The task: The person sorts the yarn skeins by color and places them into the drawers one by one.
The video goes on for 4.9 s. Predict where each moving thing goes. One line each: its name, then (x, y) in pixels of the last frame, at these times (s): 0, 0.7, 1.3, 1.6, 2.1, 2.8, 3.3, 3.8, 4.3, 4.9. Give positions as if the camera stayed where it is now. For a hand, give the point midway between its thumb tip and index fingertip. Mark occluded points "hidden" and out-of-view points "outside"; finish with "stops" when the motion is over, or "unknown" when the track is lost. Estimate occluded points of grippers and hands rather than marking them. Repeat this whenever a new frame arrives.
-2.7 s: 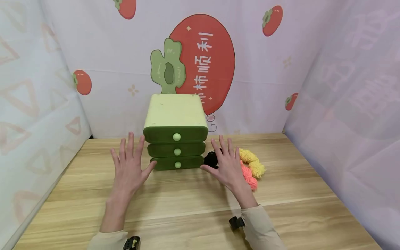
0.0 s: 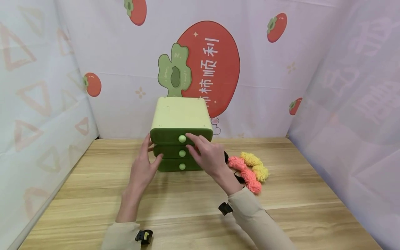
green drawer with round knob: (182, 137) (182, 137) (183, 138) (183, 140) (183, 142) (184, 146) stops
right hand: (186, 142) (182, 140) (182, 142) (183, 143) (184, 147) (184, 153) (193, 153) (211, 158) (214, 158) (215, 156)

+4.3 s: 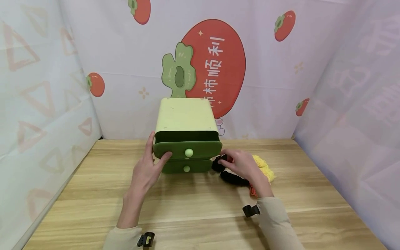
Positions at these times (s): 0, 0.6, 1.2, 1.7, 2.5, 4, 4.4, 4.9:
black yarn skein: (219, 163) (219, 163) (221, 163) (220, 164) (225, 152) (228, 133) (220, 133) (213, 133)
right hand: (219, 160) (219, 157) (220, 161) (220, 166) (229, 151) (231, 137) (223, 138) (214, 139)

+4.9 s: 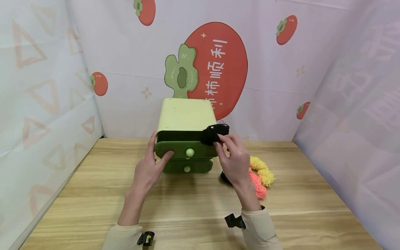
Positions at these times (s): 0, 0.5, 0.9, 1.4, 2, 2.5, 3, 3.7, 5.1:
black yarn skein: (214, 134) (208, 133) (208, 134) (203, 138) stops
black yarn skein: (225, 178) (225, 178) (225, 178) (225, 178) (225, 178) (225, 178) (225, 178) (225, 178) (232, 173)
right hand: (216, 140) (206, 142) (217, 138) (212, 143) (221, 147) (225, 152) (223, 159) (227, 171) (227, 173)

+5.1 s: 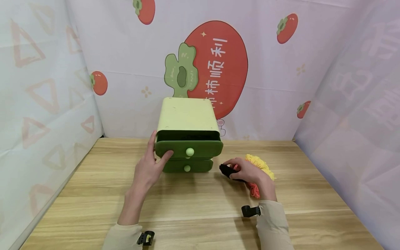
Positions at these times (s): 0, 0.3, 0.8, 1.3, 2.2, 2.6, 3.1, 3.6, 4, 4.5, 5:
black yarn skein: (232, 173) (230, 168) (232, 157) (235, 144) (223, 137) (213, 135) (206, 137) hidden hidden hidden hidden
right hand: (227, 172) (227, 168) (228, 157) (235, 144) (226, 138) (218, 140) (209, 145) (208, 147) (211, 145) (209, 146) (202, 150)

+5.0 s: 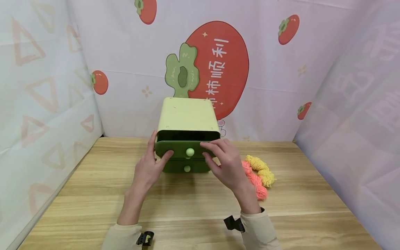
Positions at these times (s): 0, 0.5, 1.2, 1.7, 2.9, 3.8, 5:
green drawer with round knob: (189, 147) (189, 147) (189, 145) (188, 142) (189, 138) stops
right hand: (202, 150) (186, 158) (187, 151) (186, 147) (188, 150) (188, 158) (187, 159)

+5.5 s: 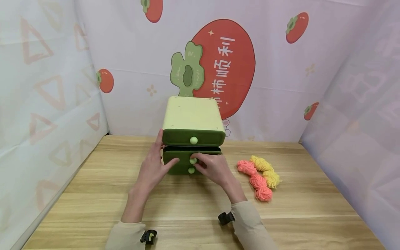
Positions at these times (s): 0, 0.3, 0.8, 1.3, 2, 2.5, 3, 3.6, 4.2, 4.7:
right hand: (192, 163) (193, 165) (193, 169) (196, 170) (217, 156) (236, 152) (242, 159) (243, 164) (246, 168) (245, 162)

